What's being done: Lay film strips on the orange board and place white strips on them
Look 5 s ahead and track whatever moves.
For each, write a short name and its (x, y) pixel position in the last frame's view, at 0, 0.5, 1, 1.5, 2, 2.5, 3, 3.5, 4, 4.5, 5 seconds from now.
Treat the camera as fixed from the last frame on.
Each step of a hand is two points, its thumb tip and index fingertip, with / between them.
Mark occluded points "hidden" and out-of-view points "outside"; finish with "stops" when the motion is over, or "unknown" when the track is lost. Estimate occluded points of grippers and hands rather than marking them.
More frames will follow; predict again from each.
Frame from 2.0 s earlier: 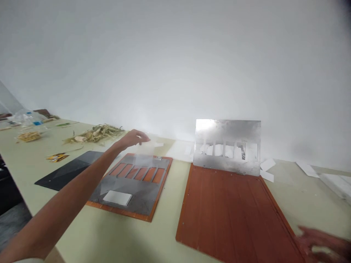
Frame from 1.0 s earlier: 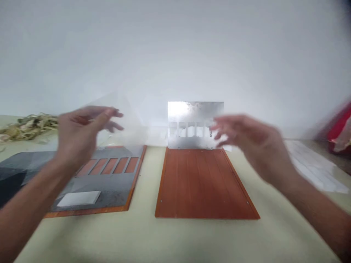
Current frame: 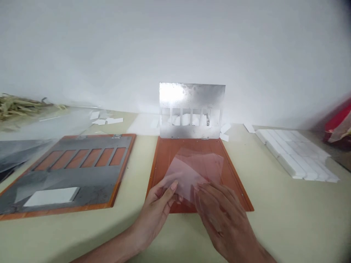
translucent film strip: (189, 177) (202, 174) (172, 148) (181, 173) (182, 176) (182, 175) (180, 177) (180, 178) (181, 179) (176, 186) (182, 185)
translucent film strip: (195, 173) (203, 170) (175, 148) (188, 167) (189, 171) (189, 170) (188, 172) (188, 173) (189, 174) (188, 179) (186, 177)
left hand: (178, 183)/(181, 178) (171, 187)/(180, 186) (166, 176)/(162, 172) (187, 199)/(187, 203) (194, 210)/(194, 210) (193, 208)/(198, 211) (191, 212)/(197, 218) (192, 212)/(197, 216) (191, 225)/(180, 233) (183, 205)/(184, 214) (191, 209)/(192, 213)
right hand: (206, 208)/(198, 191) (229, 194)/(226, 189) (215, 198)/(219, 183) (208, 208)/(200, 199) (204, 213)/(197, 205) (203, 216)/(196, 206) (204, 220)/(196, 210) (204, 219)/(196, 211) (206, 209)/(199, 204) (203, 213)/(199, 201) (201, 213)/(200, 206)

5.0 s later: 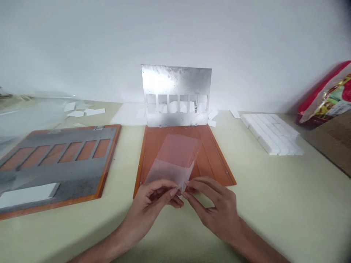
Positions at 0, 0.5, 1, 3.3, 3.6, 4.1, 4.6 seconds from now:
translucent film strip: (169, 169) (159, 172) (160, 173) (173, 190) (155, 225) (171, 176) (174, 171)
translucent film strip: (173, 162) (159, 165) (160, 166) (173, 190) (157, 225) (173, 176) (176, 171)
left hand: (178, 190)/(180, 193) (180, 193)/(188, 197) (179, 197)/(190, 190) unknown
right hand: (188, 192)/(187, 186) (189, 198)/(181, 189) (189, 200)/(182, 189) (187, 176)/(186, 191) (184, 176)/(183, 195) (183, 147)/(182, 154) (176, 145)/(177, 147)

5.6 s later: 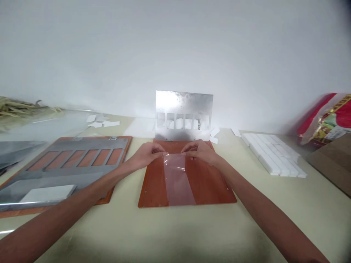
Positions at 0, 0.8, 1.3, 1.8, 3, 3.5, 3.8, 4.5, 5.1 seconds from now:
translucent film strip: (178, 180) (170, 138) (158, 136) outside (164, 179) (163, 177) (162, 174) (160, 170) (160, 166)
translucent film strip: (179, 180) (172, 138) (168, 139) outside (166, 179) (165, 176) (164, 174) (162, 169) (162, 166)
left hand: (169, 153)/(167, 157) (158, 118)/(156, 123) (127, 109)/(121, 114) (110, 218)/(96, 217) (152, 161)/(160, 161) (145, 160)/(157, 155) (152, 155)/(159, 152) (155, 150)/(160, 149) (157, 149)/(159, 143)
right hand: (183, 156)/(183, 155) (183, 120)/(184, 119) (232, 119)/(232, 116) unknown

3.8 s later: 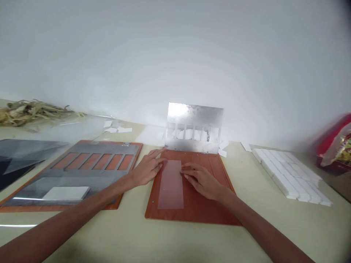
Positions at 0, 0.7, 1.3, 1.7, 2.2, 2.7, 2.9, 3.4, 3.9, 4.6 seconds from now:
translucent film strip: (171, 184) (168, 179) (169, 175) (168, 175) (169, 175) (170, 175) (171, 175) (168, 177) (163, 182) (158, 186)
translucent film strip: (172, 184) (170, 179) (170, 175) (170, 175) (172, 175) (172, 175) (173, 175) (174, 176) (174, 179) (176, 182)
left hand: (161, 163)/(168, 160) (165, 158)/(169, 157) (167, 157)/(169, 151) (167, 163)/(167, 152) (155, 192)/(161, 193) (156, 191)/(163, 187) (162, 190)/(168, 179) (161, 202)/(166, 186) (160, 210)/(163, 188) (156, 199)/(162, 182)
right hand: (188, 175)/(180, 174) (184, 169)/(176, 168) (183, 169)/(175, 165) (184, 174)/(175, 171) (185, 195)/(174, 190) (186, 196)/(175, 191) (186, 196)/(176, 190) (187, 197)/(176, 188) (187, 196)/(177, 190) (188, 203)/(179, 197)

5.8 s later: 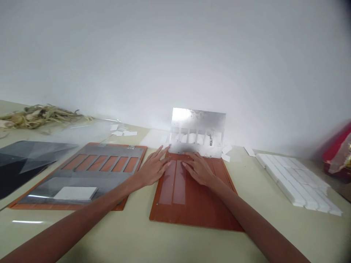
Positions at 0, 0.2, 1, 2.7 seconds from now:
left hand: (170, 165)/(173, 160) (171, 164)/(173, 162) (170, 160)/(174, 157) (114, 161)/(111, 148)
right hand: (186, 163)/(182, 164) (187, 161)/(182, 161) (228, 174)/(219, 166) unknown

